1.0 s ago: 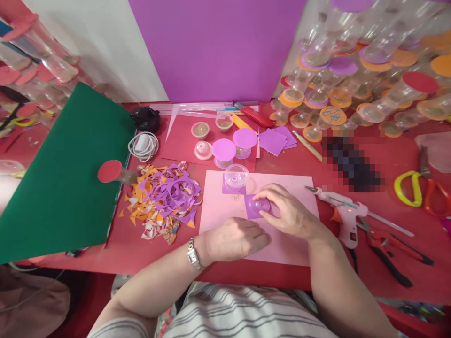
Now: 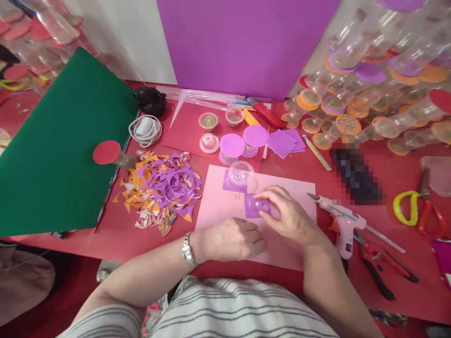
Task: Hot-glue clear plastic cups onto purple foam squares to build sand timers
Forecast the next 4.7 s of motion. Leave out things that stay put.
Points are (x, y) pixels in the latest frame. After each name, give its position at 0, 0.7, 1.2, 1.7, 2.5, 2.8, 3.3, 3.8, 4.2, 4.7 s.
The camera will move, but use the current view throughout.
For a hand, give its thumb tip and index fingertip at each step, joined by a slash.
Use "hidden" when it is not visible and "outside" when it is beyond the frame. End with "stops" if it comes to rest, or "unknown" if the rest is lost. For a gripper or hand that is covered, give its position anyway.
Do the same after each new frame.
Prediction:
right hand: (263, 208)/(253, 199) (261, 211)/(248, 200) (267, 211)/(249, 200) (263, 209)/(258, 199) (262, 205)/(260, 203) (259, 207)/(263, 197) (263, 205)/(260, 197) (262, 206)/(263, 199) (265, 203)/(264, 197) (266, 201)/(272, 188)

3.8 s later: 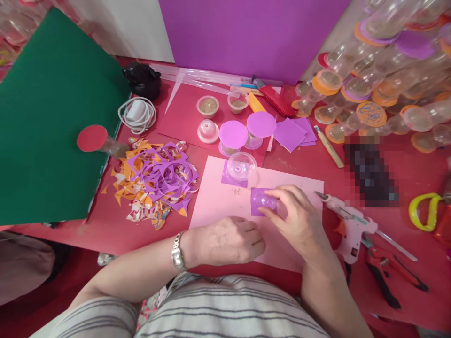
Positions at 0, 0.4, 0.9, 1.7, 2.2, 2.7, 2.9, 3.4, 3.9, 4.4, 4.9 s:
right hand: (262, 203)/(264, 196) (267, 200)/(265, 194) (268, 199)/(275, 184) (268, 197)/(268, 194) (261, 200)/(262, 192) (260, 201)/(261, 192) (260, 203)/(264, 186) (270, 201)/(262, 192) (270, 201)/(262, 193) (267, 202)/(265, 191) (269, 204)/(263, 198)

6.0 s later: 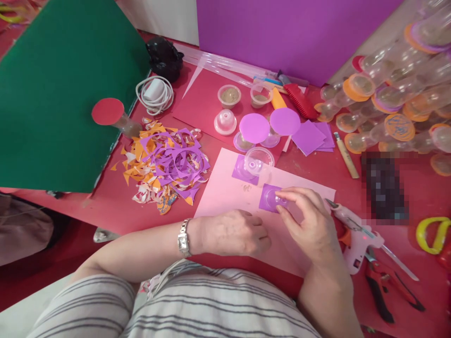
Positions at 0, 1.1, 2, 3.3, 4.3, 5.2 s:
pink hot glue gun: (358, 234) (358, 234) (358, 234) (358, 234) (356, 230) (417, 237)
left hand: (260, 240)/(256, 243) (259, 238)/(255, 242) (260, 237)/(255, 241) (261, 237)/(256, 240) (267, 240)/(260, 242) (270, 229)/(268, 228)
right hand: (281, 203)/(274, 195) (278, 201)/(278, 193) (275, 199)/(277, 188) (276, 200)/(277, 185) (345, 243)/(354, 245) (391, 250)/(401, 252)

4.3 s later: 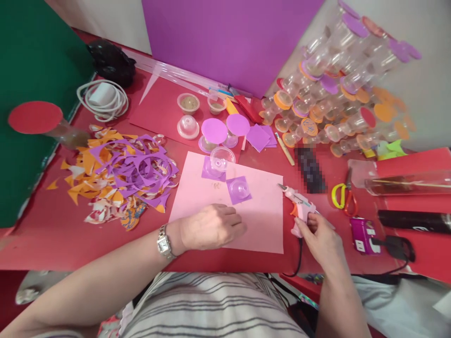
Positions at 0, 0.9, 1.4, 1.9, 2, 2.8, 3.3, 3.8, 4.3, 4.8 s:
pink hot glue gun: (302, 206) (331, 200) (308, 186) (297, 185) (296, 187) (294, 183) (289, 181) (307, 187) (295, 221) (291, 221)
left hand: (240, 229)/(235, 233) (241, 218)/(240, 218) (233, 201)/(233, 184) (237, 204)/(234, 186) (240, 205)/(237, 185) (244, 203)/(244, 188) (242, 207)/(242, 189) (241, 206)/(238, 189) stops
right hand: (296, 217)/(302, 218) (320, 213)/(326, 213) (290, 202)/(293, 194) (283, 197)/(279, 193) (282, 198)/(275, 195) (280, 193)/(273, 191) (277, 189)/(275, 186) (289, 198)/(289, 195) (277, 232)/(278, 233) (274, 234)/(279, 240)

